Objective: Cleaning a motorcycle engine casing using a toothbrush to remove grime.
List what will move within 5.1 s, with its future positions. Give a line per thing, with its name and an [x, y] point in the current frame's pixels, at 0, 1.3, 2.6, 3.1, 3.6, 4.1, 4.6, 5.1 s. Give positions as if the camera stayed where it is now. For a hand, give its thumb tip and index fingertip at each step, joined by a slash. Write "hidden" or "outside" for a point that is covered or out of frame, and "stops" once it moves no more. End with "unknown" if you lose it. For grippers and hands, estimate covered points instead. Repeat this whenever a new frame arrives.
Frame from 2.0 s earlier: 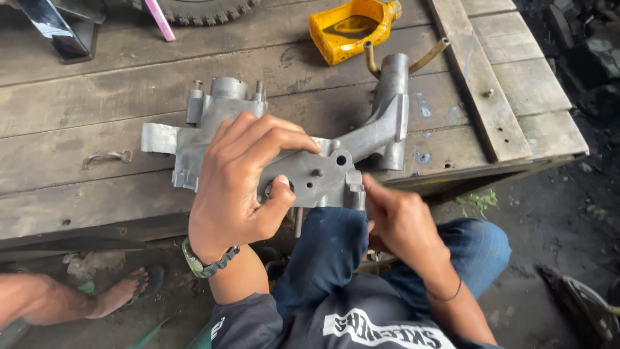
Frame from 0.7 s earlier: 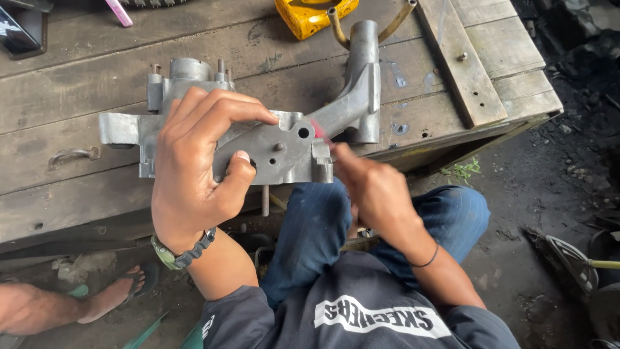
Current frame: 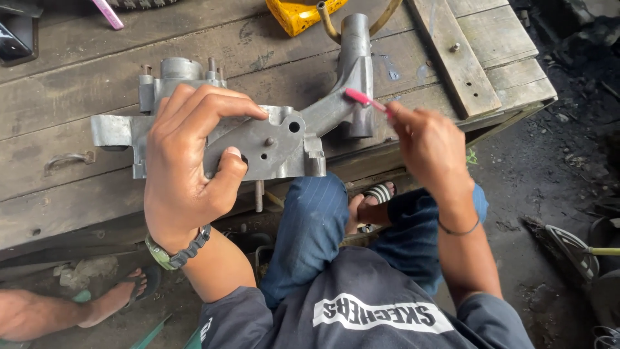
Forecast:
pink toothbrush: [380, 107] [353, 104] [419, 86] [504, 91] [613, 99] [364, 108] [393, 89] [369, 97]
left hand: [234, 148]/[259, 123] [234, 143]/[261, 123] [230, 142]/[261, 118] [233, 138]/[265, 111] [237, 138]/[265, 112] stops
right hand: [390, 116]/[390, 109] [381, 80]/[387, 92] [441, 71]/[456, 75] unknown

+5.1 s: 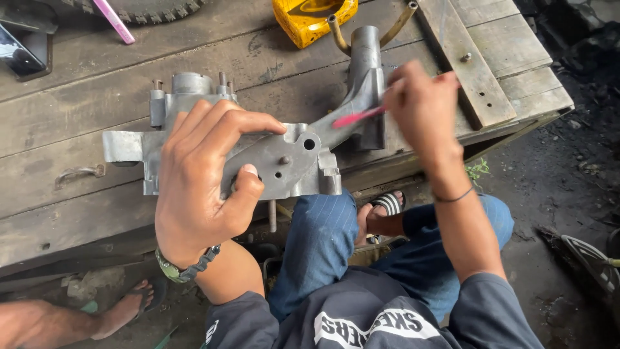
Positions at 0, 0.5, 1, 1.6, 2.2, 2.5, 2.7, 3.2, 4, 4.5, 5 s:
pink toothbrush: [376, 111] [386, 108] [329, 147] [372, 111] [366, 112] [345, 129] [350, 128] [344, 135] [364, 117] [364, 118] [334, 143]
right hand: [397, 84]/[391, 87] [404, 126]/[393, 104] [367, 185]/[339, 140] [394, 158]/[374, 117] [391, 160]/[370, 118] [381, 168]/[356, 129] [381, 176]/[358, 130] [383, 170]/[357, 133] [395, 158]/[373, 119] [393, 165]/[365, 124] [379, 174]/[349, 136]

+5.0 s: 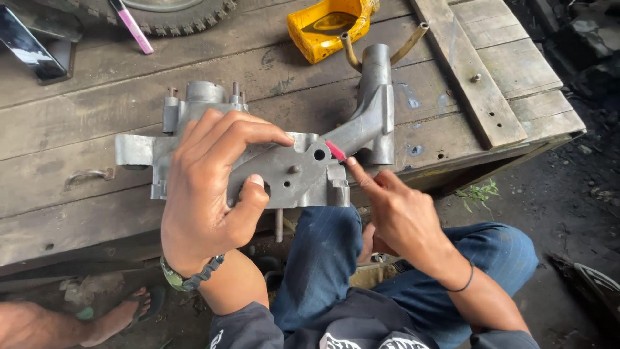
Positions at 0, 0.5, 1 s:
pink toothbrush: [345, 159] [387, 126] [368, 139]
right hand: [390, 192]/[361, 153] [410, 168]/[388, 131] [402, 180]/[375, 138]

